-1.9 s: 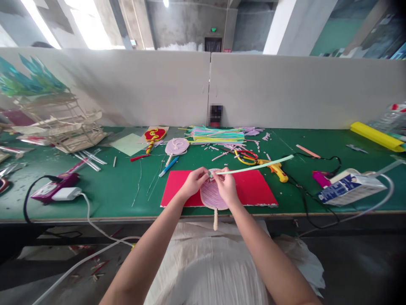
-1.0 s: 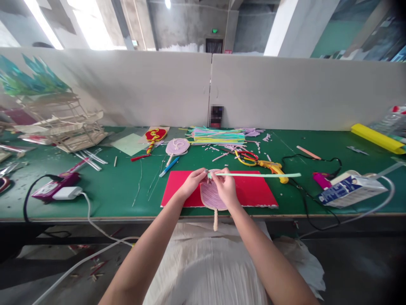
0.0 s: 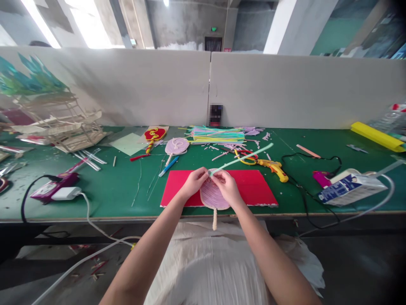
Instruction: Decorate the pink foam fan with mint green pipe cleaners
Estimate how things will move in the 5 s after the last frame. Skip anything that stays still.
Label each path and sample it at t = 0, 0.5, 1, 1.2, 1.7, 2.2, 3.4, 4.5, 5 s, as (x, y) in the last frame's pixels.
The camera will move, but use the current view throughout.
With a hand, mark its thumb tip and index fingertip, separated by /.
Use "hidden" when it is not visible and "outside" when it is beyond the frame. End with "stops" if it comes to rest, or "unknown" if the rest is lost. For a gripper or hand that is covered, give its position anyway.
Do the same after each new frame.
mint green pipe cleaner: (242, 158) (239, 151) (248, 170) (253, 179) (255, 202) (253, 204) (245, 205) (246, 211) (247, 210)
left hand: (210, 172)/(209, 179) (211, 175)/(209, 182) (209, 173)/(209, 177) (212, 173)/(212, 177) (218, 173)/(218, 178) (219, 171)/(220, 174) (220, 178)/(222, 182) (220, 176)/(221, 182) (220, 179)/(221, 182)
right hand: (212, 177)/(213, 178) (215, 177)/(214, 179) (218, 174)/(214, 175) (221, 172)/(218, 176) (224, 175)/(221, 178) (225, 173)/(222, 174) (226, 179)/(222, 181) (227, 177)/(225, 181) (227, 175)/(223, 178)

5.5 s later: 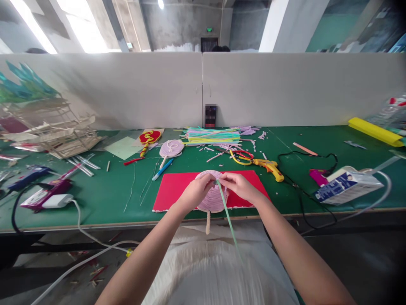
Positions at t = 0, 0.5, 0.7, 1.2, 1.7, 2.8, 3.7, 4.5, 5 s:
mint green pipe cleaner: (228, 216) (219, 226) (219, 227) (219, 222) (235, 227) (220, 177) (219, 178) (219, 181) (187, 191)
right hand: (220, 181)/(217, 185) (221, 184)/(218, 188) (222, 185)/(218, 189) (221, 178)/(218, 180) (222, 178)/(218, 179) (225, 176)/(221, 178) (224, 176)/(220, 180) (222, 181)/(222, 185) (226, 176)/(224, 179)

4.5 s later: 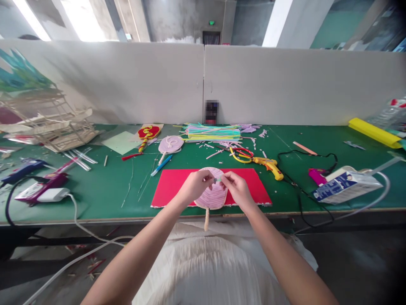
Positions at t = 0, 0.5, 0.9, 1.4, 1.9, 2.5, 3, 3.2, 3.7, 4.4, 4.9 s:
mint green pipe cleaner: (218, 178) (186, 188) (193, 164) (195, 173) (209, 158) (199, 178) (208, 193) (203, 195) (219, 170) (220, 170) (217, 167)
left hand: (212, 181)/(212, 186) (217, 180)/(218, 187) (210, 170)/(211, 174) (211, 172)/(215, 175) (210, 163)/(220, 161) (212, 159)/(213, 158) (223, 163)/(221, 166) (221, 167)/(219, 169) (216, 172)/(216, 174) (214, 171)/(214, 175) (213, 169)/(213, 171)
right hand: (222, 178)/(222, 182) (226, 173)/(224, 176) (226, 177)/(224, 177) (228, 179)/(225, 177) (224, 178)/(219, 175) (222, 165)/(218, 163) (223, 162)/(221, 164) (222, 162)/(221, 166) (220, 164)/(220, 168) stops

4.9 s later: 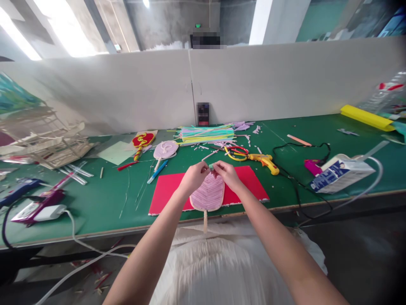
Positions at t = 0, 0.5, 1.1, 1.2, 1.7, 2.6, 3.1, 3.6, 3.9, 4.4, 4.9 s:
mint green pipe cleaner: (211, 169) (211, 169) (211, 170) (211, 169) (210, 168) (209, 169) (207, 170) (195, 201) (195, 199) (196, 202) (194, 203)
left hand: (208, 170)/(208, 173) (205, 168)/(208, 171) (208, 171)/(208, 174) (208, 171)/(208, 174) (206, 170)/(208, 173) (207, 171)/(209, 175) (202, 166)/(203, 173) (205, 170)/(204, 174) (204, 171)/(201, 177) stops
right hand: (213, 165)/(213, 170) (213, 166)/(214, 172) (211, 167)/(212, 173) (212, 167)/(212, 173) (213, 166)/(212, 169) (211, 168)/(212, 171) (210, 169)/(210, 172) (209, 171)/(209, 174) stops

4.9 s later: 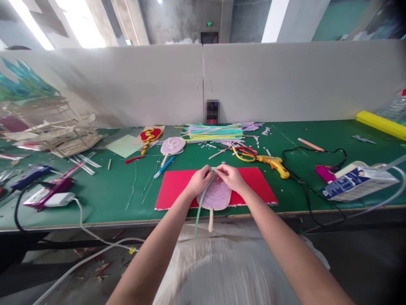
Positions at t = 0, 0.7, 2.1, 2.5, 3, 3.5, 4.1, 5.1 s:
mint green pipe cleaner: (201, 200) (201, 196) (199, 197) (196, 200) (199, 201) (198, 199) (197, 198) (191, 194)

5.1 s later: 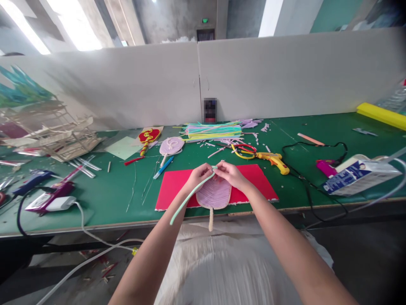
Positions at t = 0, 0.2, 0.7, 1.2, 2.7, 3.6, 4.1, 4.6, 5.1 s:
mint green pipe cleaner: (190, 194) (190, 195) (194, 196) (193, 197) (192, 199) (194, 203) (190, 203) (192, 204) (187, 203)

